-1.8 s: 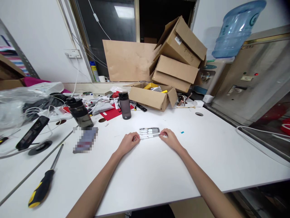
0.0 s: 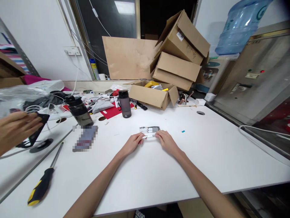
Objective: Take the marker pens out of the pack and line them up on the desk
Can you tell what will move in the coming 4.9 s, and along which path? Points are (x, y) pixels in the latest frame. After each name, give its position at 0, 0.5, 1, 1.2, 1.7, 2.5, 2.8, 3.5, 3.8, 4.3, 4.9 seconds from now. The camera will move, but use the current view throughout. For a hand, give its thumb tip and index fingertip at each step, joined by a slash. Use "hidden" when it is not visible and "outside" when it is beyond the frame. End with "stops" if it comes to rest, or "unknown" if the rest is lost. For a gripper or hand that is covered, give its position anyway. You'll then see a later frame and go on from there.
white pen with grey grip: (150, 137) (150, 135) (150, 135) (150, 136) (150, 134) (149, 131) (147, 131) stops
thin black pen refill: hidden hidden hidden hidden hidden hidden hidden (155, 130) (158, 126) stops
left hand: (144, 134)/(144, 142) (144, 133)/(142, 142) (144, 134)/(143, 142) (144, 133)/(143, 142) (142, 132)/(145, 140) (141, 131)/(143, 133) (141, 131)/(143, 133) (141, 132)/(143, 133) (137, 130)/(140, 131) stops
right hand: (158, 135)/(156, 139) (156, 136)/(154, 135) (155, 135)/(153, 136) (155, 137)/(153, 135) (158, 134)/(156, 133) (163, 128)/(163, 127) (165, 127)/(165, 127) (161, 128)/(160, 135) (165, 125)/(164, 130) (164, 127)/(164, 128) (164, 127)/(164, 128)

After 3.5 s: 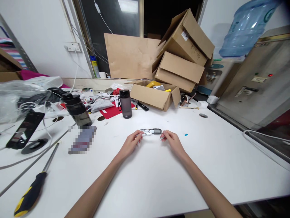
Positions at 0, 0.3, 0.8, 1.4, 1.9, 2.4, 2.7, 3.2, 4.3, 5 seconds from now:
thin black pen refill: (157, 133) (161, 128) (160, 128) (161, 128) (164, 128) (164, 129) (162, 129) (160, 129) (163, 130) (165, 131)
right hand: (164, 131)/(162, 138) (168, 128)/(167, 133) (167, 130)/(166, 131) (167, 130)/(166, 131) (171, 126)/(168, 133) (172, 126)/(169, 134) (169, 127)/(167, 133) (167, 130)/(166, 132) (169, 127)/(168, 134) (170, 127)/(168, 137)

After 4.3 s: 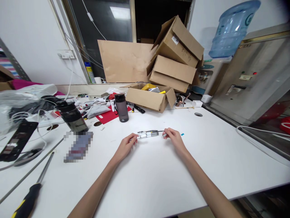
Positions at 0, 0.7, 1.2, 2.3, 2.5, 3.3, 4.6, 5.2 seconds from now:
white pen with grey grip: (145, 136) (145, 136) (148, 136) (149, 136) (148, 135) (149, 136) (149, 140) (148, 140)
left hand: (137, 137)/(140, 139) (138, 136)/(141, 138) (140, 138)/(142, 139) (139, 138)/(142, 138) (139, 137)/(141, 137) (139, 138)/(141, 137) (143, 141)/(145, 141) (143, 142)/(145, 142)
right hand: (165, 128)/(164, 135) (165, 128)/(164, 137) (160, 133)/(160, 138) (160, 134)/(160, 132) (163, 132)/(162, 130) (162, 132)/(161, 131) (155, 139)/(154, 137) (154, 140)/(153, 138)

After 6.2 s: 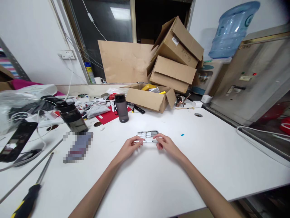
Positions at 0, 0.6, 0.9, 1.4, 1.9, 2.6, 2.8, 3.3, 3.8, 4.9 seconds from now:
white pen with grey grip: (148, 141) (148, 141) (148, 140) (148, 141) (147, 141) (142, 147) (144, 151) (170, 135) (171, 135) (172, 134)
left hand: (142, 141)/(145, 141) (142, 141)/(145, 141) (142, 141)/(145, 141) (143, 141)/(145, 141) (143, 141)/(145, 140) (146, 141)/(144, 142) (149, 144)/(148, 145) (138, 136)/(140, 140) (136, 136)/(138, 141) (138, 138)/(139, 143)
right hand: (157, 138)/(154, 139) (157, 138)/(154, 137) (157, 138)/(154, 138) (157, 137)/(154, 140) (156, 139)/(154, 141) (153, 140)/(150, 139) (153, 139)/(150, 140) (177, 124)/(177, 125) (180, 124)/(178, 125) (182, 124)/(180, 125)

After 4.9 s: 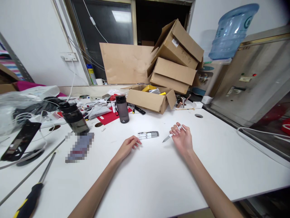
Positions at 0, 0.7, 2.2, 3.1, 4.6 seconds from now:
white pen with grey grip: (172, 134) (151, 136) (150, 138) (151, 157) (151, 158)
left hand: (138, 138)/(140, 143) (141, 139)/(143, 139) (141, 138)/(141, 140) (142, 161)/(143, 158) (139, 142)/(138, 139)
right hand: (182, 124)/(180, 126) (160, 135)/(159, 133) (160, 135)/(160, 140) (162, 157)/(159, 156) (163, 140)/(159, 137)

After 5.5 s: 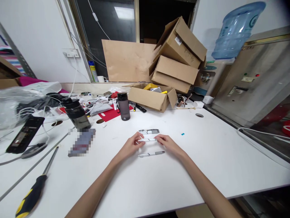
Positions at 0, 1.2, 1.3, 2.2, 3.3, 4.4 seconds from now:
left hand: (145, 142)/(144, 140) (143, 136)/(141, 145) (143, 137)/(142, 146) (143, 135)/(144, 146) (140, 133)/(144, 135) (140, 134)/(143, 136)
right hand: (157, 137)/(156, 142) (155, 141)/(154, 139) (156, 139)/(155, 140) (157, 136)/(157, 135) (164, 129)/(163, 130) (167, 127)/(165, 127)

